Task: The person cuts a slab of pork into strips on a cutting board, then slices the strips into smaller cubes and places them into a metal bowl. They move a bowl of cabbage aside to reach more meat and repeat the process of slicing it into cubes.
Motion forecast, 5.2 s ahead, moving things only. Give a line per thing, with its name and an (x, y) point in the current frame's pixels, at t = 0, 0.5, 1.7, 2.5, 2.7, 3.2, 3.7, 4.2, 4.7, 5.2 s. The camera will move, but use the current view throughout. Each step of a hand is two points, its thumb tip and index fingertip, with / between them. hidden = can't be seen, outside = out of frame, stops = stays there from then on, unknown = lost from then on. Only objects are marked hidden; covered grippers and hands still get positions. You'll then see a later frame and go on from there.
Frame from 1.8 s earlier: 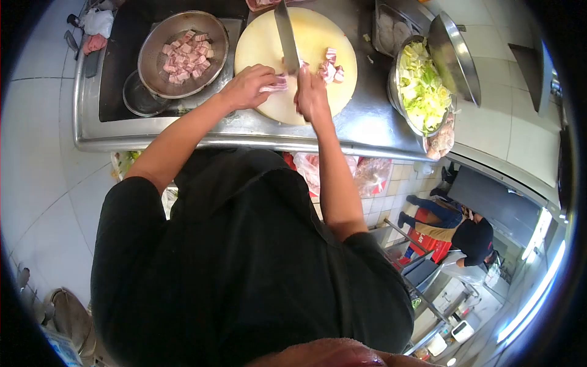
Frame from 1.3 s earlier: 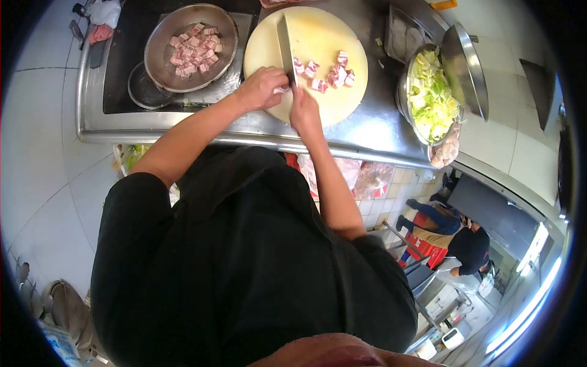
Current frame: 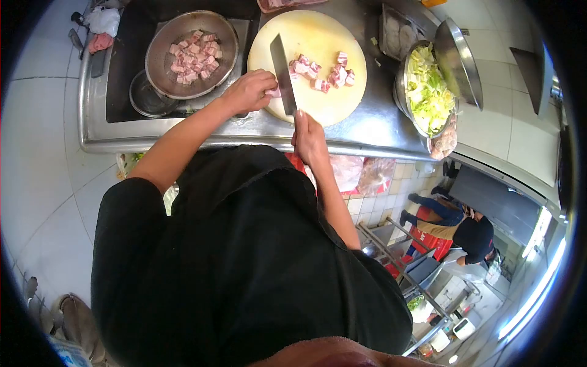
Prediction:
wooden-handled cleaver: (284, 78) (284, 96) (330, 112) (259, 69) (314, 69) (332, 107) (274, 58) (353, 94) (353, 86) (366, 98)
pork belly slab: (289, 4) (289, 4) (289, 4) (289, 4) (289, 4) (289, 4) (289, 4) outside outside (374, 43)
large handful of pork cubes: (307, 71) (307, 71) (314, 72) (201, 30) (214, 40) (202, 50) hidden hidden hidden hidden
small handful of pork cubes: (342, 72) (342, 72) (342, 72) (342, 72) (342, 72) (339, 73) (220, 30) hidden hidden hidden
left hand: (268, 97)/(273, 88) (267, 97)/(272, 90) (326, 96)/(320, 63) (209, 30)/(198, 26) (224, 35)/(214, 27) (336, 82)/(334, 67) (212, 32)/(198, 24) outside outside (303, 32)/(297, 30)
right hand: (301, 111)/(294, 125) (298, 128)/(294, 138) (322, 143)/(323, 145) (274, 116)/(276, 109) (314, 117)/(315, 113) (328, 137)/(329, 145) (291, 108)/(290, 102) (341, 128)/(341, 125) (338, 116)/(340, 114) (345, 121)/(345, 124)

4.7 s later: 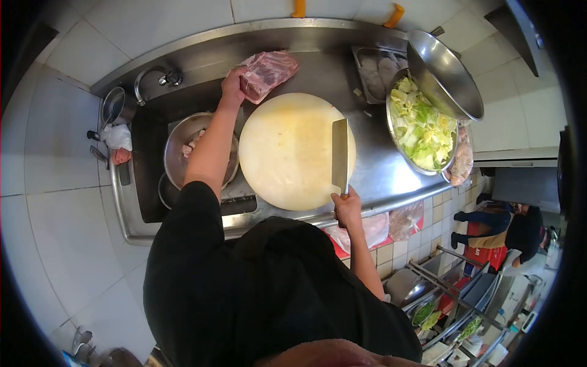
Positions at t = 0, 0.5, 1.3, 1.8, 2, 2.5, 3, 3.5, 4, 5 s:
wooden-handled cleaver: (340, 158) (354, 165) (342, 178) (344, 177) (344, 178) (342, 176) (341, 173) (343, 174) (341, 170) (340, 165)
pork belly slab: (267, 73) (300, 127) (305, 134) (310, 129) (316, 136) (321, 135) (309, 130) (308, 133) (299, 131) (310, 127)
left hand: (246, 68)/(244, 67) (275, 127)/(272, 123) (285, 165)/(290, 157) (288, 162)/(294, 156) (294, 160)/(300, 153) (286, 151)/(290, 138) (286, 165)/(290, 152) (282, 156)/(276, 129) (274, 150)/(270, 131) (297, 168)/(295, 147)
right hand: (332, 193)/(335, 189) (338, 196)/(340, 198) (332, 214)/(334, 210) (335, 215)/(336, 211) (337, 215)/(337, 211) (339, 213)/(338, 210) (336, 210)/(337, 209) (334, 209)/(337, 207) (334, 205)/(337, 203) (332, 202)/(336, 200)

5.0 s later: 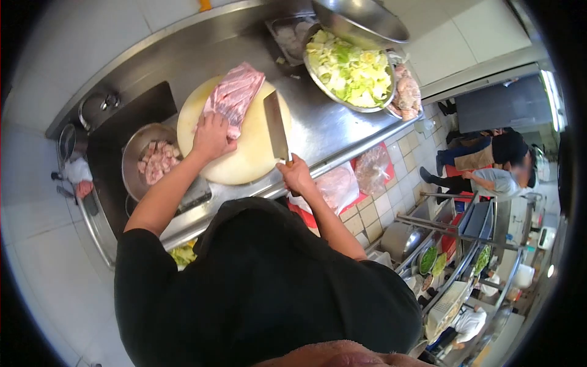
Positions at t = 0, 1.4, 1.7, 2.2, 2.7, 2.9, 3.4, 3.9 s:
wooden-handled cleaver: (277, 128) (281, 131) (292, 118) (303, 109) stops
pork belly slab: (233, 99) (235, 103) (230, 114) (222, 113) stops
left hand: (232, 141)/(225, 122) (228, 115)/(218, 114) (219, 122)/(215, 119) (206, 126)/(194, 117) (238, 42)/(232, 35) outside outside outside
right hand: (277, 164)/(282, 162) (281, 165)/(284, 164) (291, 151)/(295, 152) (308, 137)/(316, 128) (338, 139)/(344, 135) (340, 135)/(342, 138) (341, 136)/(343, 138) (339, 140)/(344, 141)

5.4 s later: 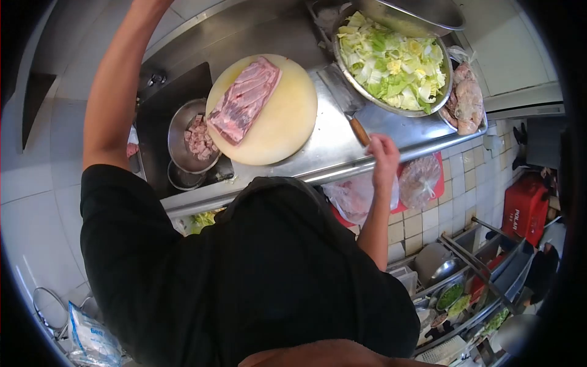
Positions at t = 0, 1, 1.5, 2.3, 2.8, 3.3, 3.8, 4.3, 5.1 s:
wide steel-handled cleaver: hidden (289, 107) (299, 120) (301, 111) (300, 112) (299, 115) (299, 118) (299, 122) (313, 148)
pork belly slab: (244, 99) (244, 98) (243, 84) (229, 81) (249, 98) (249, 96) (249, 99) (261, 88) (267, 91)
left hand: outside (235, 140)/(235, 123) (209, 102)/(211, 95) (215, 111)/(204, 97) (243, 139)/(236, 118) (245, 121)/(239, 114) (228, 136)/(231, 121) (282, 110)/(273, 106) (270, 122)/(269, 106)
right hand: (373, 139)/(369, 136) (288, 144)/(289, 140) (299, 167)/(300, 162) (300, 159)/(302, 151) (298, 160)/(301, 152) (297, 162)/(301, 154) (298, 165)/(302, 157) (300, 165)/(303, 160) (313, 176)/(313, 183)

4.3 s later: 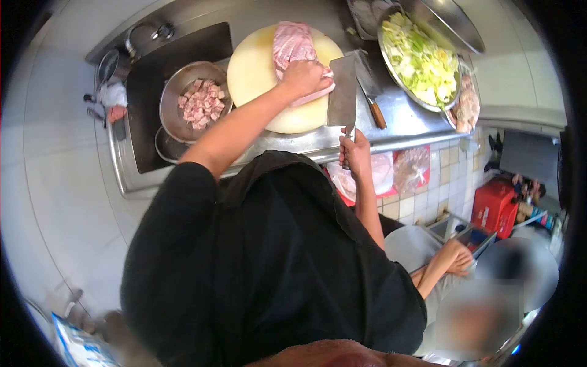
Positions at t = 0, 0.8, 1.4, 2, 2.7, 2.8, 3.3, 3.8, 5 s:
wide steel-handled cleaver: (342, 95) (354, 122) (352, 118) (348, 91) (343, 88) (344, 81) (351, 106) (342, 77) (333, 72)
pork belly slab: (297, 57) (305, 62) (307, 68) (301, 68) (298, 71) (297, 70) (301, 70) (293, 62) (287, 61)
left hand: (327, 81)/(315, 75) (308, 91)/(308, 75) (288, 56)/(287, 39) (283, 61)/(277, 31) (283, 64)/(272, 39) (282, 64)/(270, 39) (295, 70)/(295, 49) (301, 81)/(304, 64) (317, 80)/(303, 62)
right hand: (341, 137)/(342, 133) (353, 149)/(350, 156) (350, 144)/(350, 152) (344, 115)/(343, 122) (340, 114)/(339, 123) (341, 104)/(339, 113) (349, 132)/(345, 138) (339, 100)/(341, 112) (330, 100)/(334, 103)

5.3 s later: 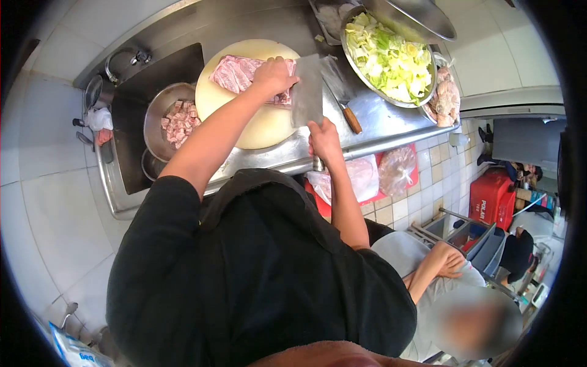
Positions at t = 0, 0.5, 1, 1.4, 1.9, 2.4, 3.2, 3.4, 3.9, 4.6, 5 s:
wide steel-handled cleaver: (307, 95) (316, 111) (330, 120) (326, 116) (331, 126) (314, 121) (319, 97) (321, 107) (318, 95) (305, 86) (312, 91)
pork belly slab: (251, 77) (259, 79) (263, 59) (298, 65) (283, 89) (282, 88) (290, 83) (295, 81) (296, 80) (285, 75) (283, 75)
left hand: (295, 80)/(279, 72) (279, 75)/(272, 73) (277, 44)/(271, 44) (257, 79)/(274, 71) (262, 123)/(274, 110) (264, 121)/(269, 109) (279, 103)/(281, 93) (293, 106)/(291, 98) (289, 110)/(288, 99) (288, 99)/(285, 91) (281, 79)/(274, 77)
right hand: (309, 123)/(311, 127) (317, 142)/(316, 146) (328, 149)/(327, 151) (323, 146)/(323, 149) (327, 157)/(329, 157) (320, 158)/(322, 159) (318, 130)/(317, 134) (318, 142)/(316, 145) (308, 124)/(308, 128) (300, 113)/(301, 117) (305, 121)/(306, 127)

